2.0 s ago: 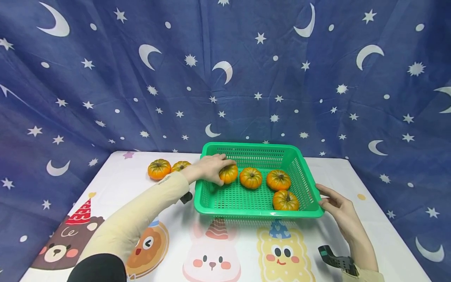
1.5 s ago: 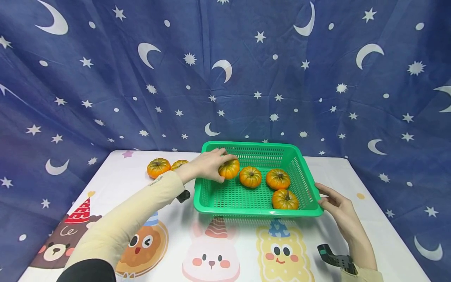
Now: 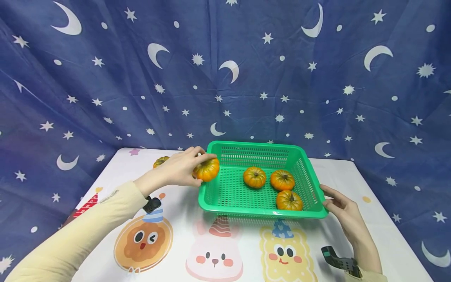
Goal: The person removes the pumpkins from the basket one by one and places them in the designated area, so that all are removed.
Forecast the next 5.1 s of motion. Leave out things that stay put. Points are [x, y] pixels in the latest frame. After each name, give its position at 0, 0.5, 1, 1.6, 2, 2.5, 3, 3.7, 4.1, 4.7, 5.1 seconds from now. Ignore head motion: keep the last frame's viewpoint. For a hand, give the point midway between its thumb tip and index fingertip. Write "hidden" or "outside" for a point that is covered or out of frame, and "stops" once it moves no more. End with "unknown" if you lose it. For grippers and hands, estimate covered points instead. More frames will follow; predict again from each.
small orange pumpkin: [207, 168] [196, 169] [186, 173] [181, 181] [181, 185] stops
left hand: [208, 169] [198, 171] [188, 174] [184, 181] [184, 185] [184, 187] [184, 187] [183, 185] [181, 182] [184, 173] [189, 166]

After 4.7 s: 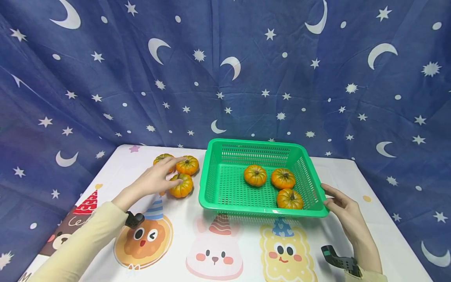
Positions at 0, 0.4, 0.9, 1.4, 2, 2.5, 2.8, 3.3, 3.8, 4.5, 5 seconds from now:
left hand: [184, 170] [190, 163] [202, 154] [219, 148] [239, 147] [252, 149] [256, 152] [258, 156] [258, 165] [258, 174] [257, 176]

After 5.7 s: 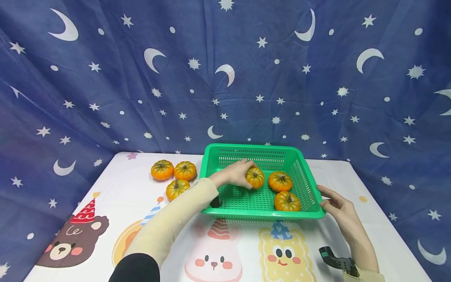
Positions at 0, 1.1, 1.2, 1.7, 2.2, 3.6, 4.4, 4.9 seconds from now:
small orange pumpkin: [254, 178] [248, 161] [247, 161] [243, 157] [233, 159] [176, 170] [155, 177] [152, 184]
left hand: [254, 177] [248, 161] [247, 161] [243, 157] [234, 159] [175, 169] [154, 176] [152, 182]

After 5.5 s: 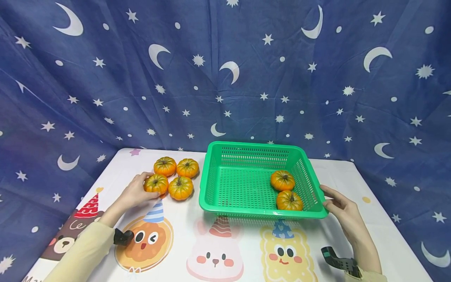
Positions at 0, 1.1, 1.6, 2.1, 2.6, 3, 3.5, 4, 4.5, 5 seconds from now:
left hand: [156, 184] [154, 176] [157, 167] [166, 158] [182, 150] [198, 145] [217, 142] [238, 145] [258, 152] [270, 158]

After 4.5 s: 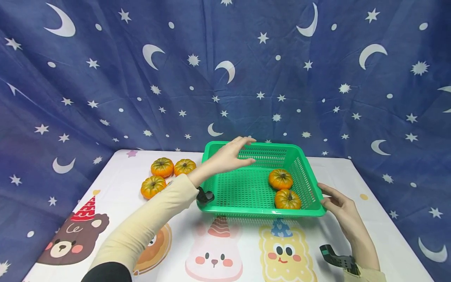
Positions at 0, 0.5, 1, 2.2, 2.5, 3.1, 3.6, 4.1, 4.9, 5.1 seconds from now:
small orange pumpkin: [280, 179] [280, 179] [280, 179] [280, 179] [282, 179] [282, 179] [282, 179] [281, 177] [283, 170] [283, 167]
left hand: [255, 151] [268, 157] [276, 161] [282, 169] [283, 173] [282, 177] [281, 178] [281, 177] [282, 169] [282, 166]

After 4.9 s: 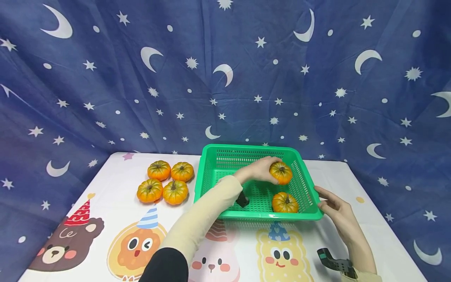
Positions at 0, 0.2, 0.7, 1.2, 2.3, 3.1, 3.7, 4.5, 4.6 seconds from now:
small orange pumpkin: [280, 173] [280, 171] [282, 166] [282, 172] [247, 192] [213, 204] [189, 210] [167, 214] [166, 214]
left hand: [280, 172] [280, 169] [281, 165] [281, 171] [247, 192] [213, 204] [189, 209] [167, 213] [167, 213]

